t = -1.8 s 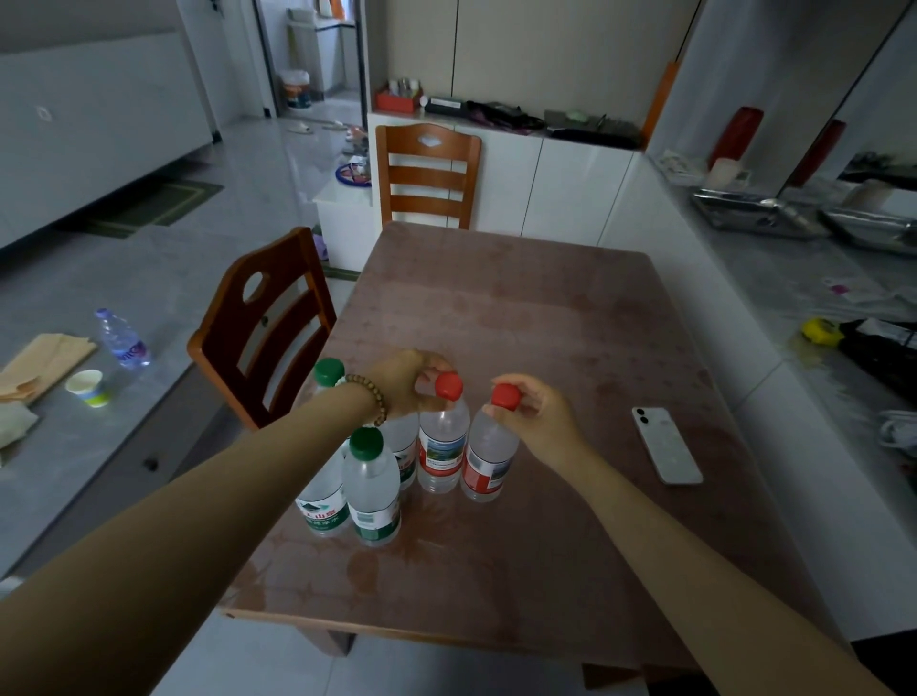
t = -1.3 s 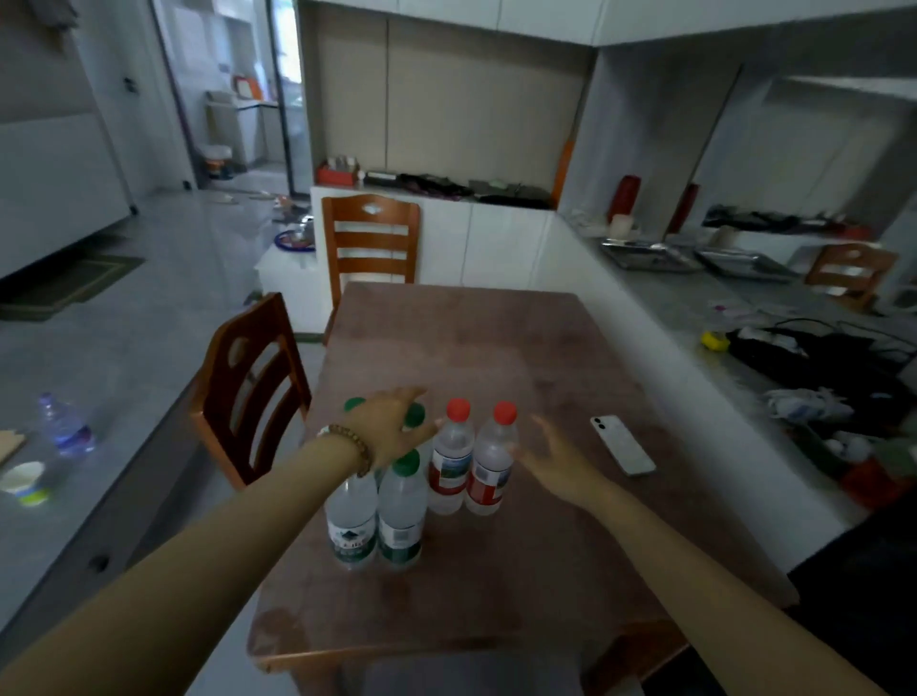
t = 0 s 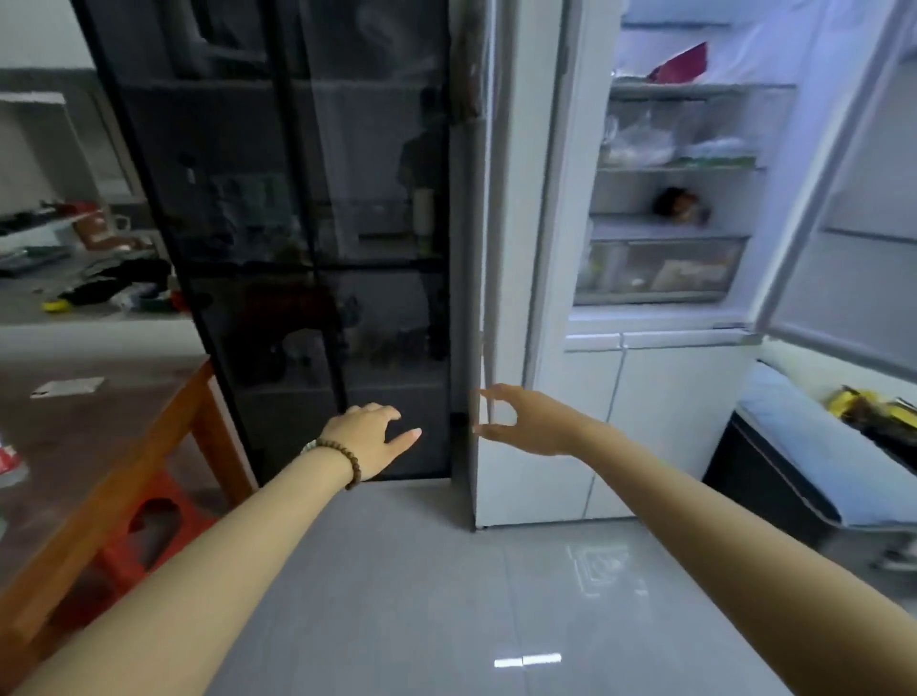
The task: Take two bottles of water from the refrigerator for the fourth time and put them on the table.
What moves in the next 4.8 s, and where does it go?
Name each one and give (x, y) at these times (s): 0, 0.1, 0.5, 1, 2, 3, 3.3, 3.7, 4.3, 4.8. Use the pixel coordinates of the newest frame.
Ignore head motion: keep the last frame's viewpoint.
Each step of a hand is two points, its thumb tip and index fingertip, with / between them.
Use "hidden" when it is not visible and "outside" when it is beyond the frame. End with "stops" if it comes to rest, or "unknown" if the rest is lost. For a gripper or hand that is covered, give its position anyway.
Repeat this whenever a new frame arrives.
red-capped water bottle with red and white label: hidden hidden (556, 183) (556, 183) (556, 183) (558, 176) (587, 137) (682, 105) (866, 264) (395, 487)
blue-capped water bottle with blue label: hidden hidden hidden (564, 163) (564, 163) (560, 157) (601, 128) (684, 110) (784, 244) (409, 366)
left hand: (421, 428)/(401, 409) (469, 438)/(448, 420) (730, 423)/(676, 394) (763, 309)/(719, 298) (590, 151)/(554, 125) (574, 154)/(548, 145) (602, 127)/(579, 104) (698, 83)/(676, 59) (888, 176)/(872, 166) (453, 354)/(301, 377)
right hand: (474, 425)/(482, 387) (544, 446)/(551, 407) (850, 447)/(836, 413) (866, 334)/(842, 309) (605, 142)/(585, 121) (562, 149)/(545, 133) (606, 112)/(582, 90) (688, 87)/(667, 66) (815, 189)/(758, 170) (399, 315)/(305, 266)

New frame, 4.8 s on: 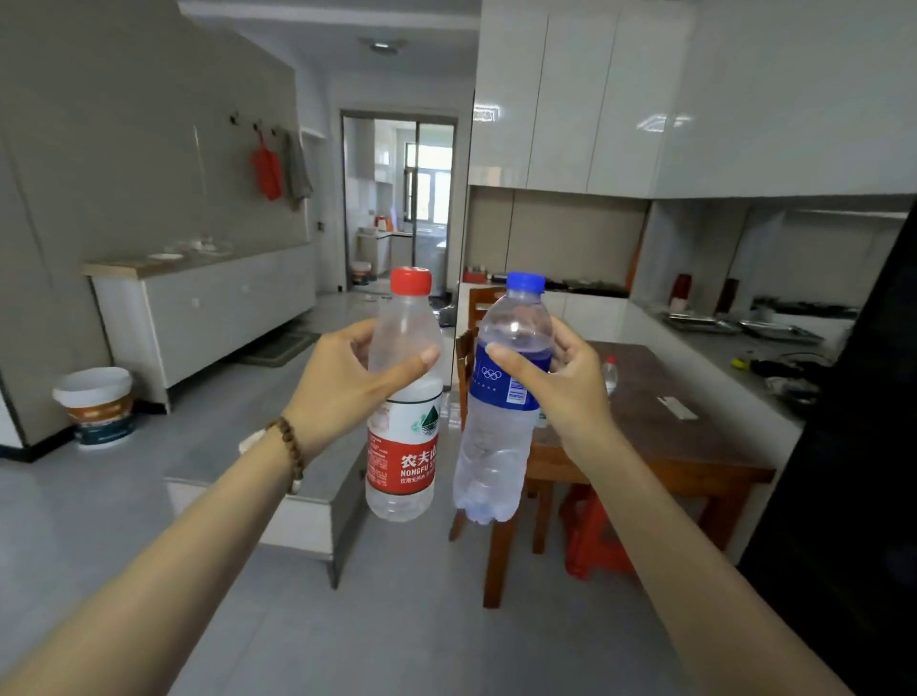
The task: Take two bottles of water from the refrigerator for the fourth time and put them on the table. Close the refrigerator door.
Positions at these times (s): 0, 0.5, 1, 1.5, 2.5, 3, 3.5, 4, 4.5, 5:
red-capped water bottle with red and white label: (405, 397) (508, 330) (576, 342) (600, 373) (591, 395) (592, 392) (591, 389) (583, 390) (583, 390) hidden
blue-capped water bottle with blue label: (504, 399) (568, 345) (627, 350) (636, 381) (613, 395) (613, 392) (613, 393) (607, 393) (607, 393) hidden
left hand: (435, 356)/(418, 322) (525, 307)/(516, 294) (591, 328)/(587, 316) (614, 363)/(601, 355) (603, 384)/(591, 372) (595, 371)/(593, 365) (597, 369)/(594, 359) (602, 363)/(596, 347) (654, 395)/(662, 375) (850, 505)/(908, 471)
right hand: (493, 350)/(518, 309) (560, 321)/(577, 303) (619, 332)/(635, 319) (630, 367)/(637, 354) (608, 384)/(609, 373) (609, 374)/(611, 366) (610, 373)/(611, 366) (629, 376)/(644, 371) (672, 417)/(716, 412) (793, 541)/outside

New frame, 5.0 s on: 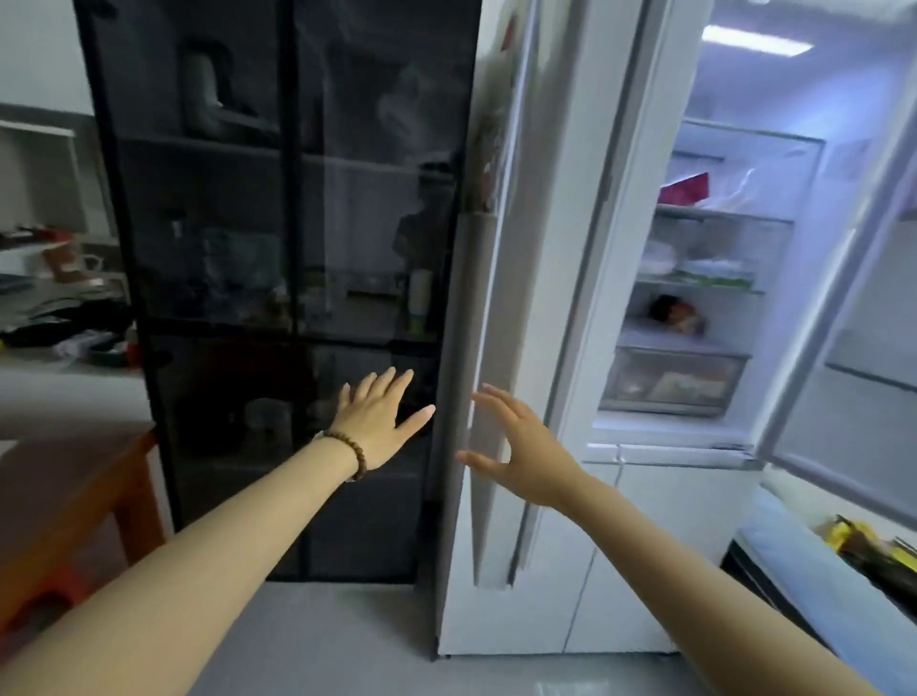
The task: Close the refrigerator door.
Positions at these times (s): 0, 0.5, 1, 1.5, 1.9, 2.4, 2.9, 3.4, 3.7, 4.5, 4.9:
plain white refrigerator door: (552, 273) (597, 249) (615, 236) (640, 244) (611, 241) (587, 246) (592, 250) (604, 224) stops
white refrigerator door with blue energy label: (863, 316) (863, 316) (863, 316) (863, 316) (863, 316) (863, 316) (863, 316) (863, 316) (863, 316) (863, 316) outside
left hand: (429, 405)/(409, 364) (579, 344)/(552, 282) (645, 336)/(649, 301) (686, 328)/(670, 290) (660, 316)/(656, 287) (644, 310)/(641, 280) (649, 310)/(639, 282) (799, 353)/(749, 338) outside/(876, 343) outside outside
right hand: (458, 451)/(470, 387) (591, 389)/(621, 327) (656, 351)/(690, 320) (704, 327)/(724, 302) (690, 304)/(703, 290) (659, 301)/(678, 288) (677, 313)/(683, 300) (834, 366)/(840, 332) outside outside outside

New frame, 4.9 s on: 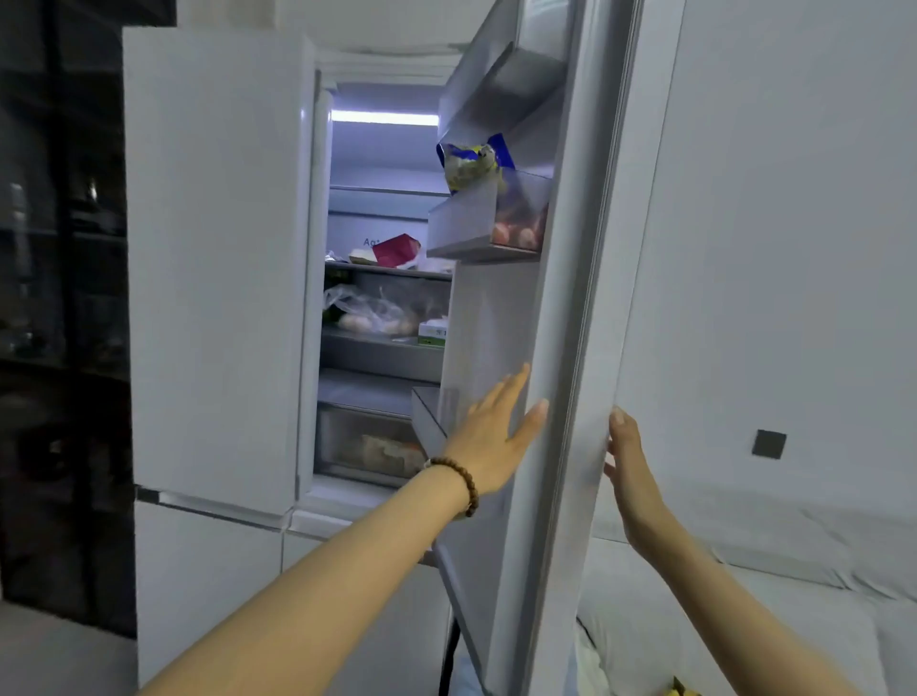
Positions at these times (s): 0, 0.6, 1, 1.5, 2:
white refrigerator door with blue energy label: (552, 316) (428, 288) (407, 293) (441, 281) (455, 294)
left hand: (545, 404)/(527, 361) (341, 340)/(314, 300) (280, 317)/(248, 282) (310, 345)/(304, 316) (317, 355)/(315, 327)
right hand: (614, 406)/(593, 398) (349, 388)/(360, 349) (297, 381)/(309, 341) (333, 381)/(339, 353) (334, 375)/(343, 352)

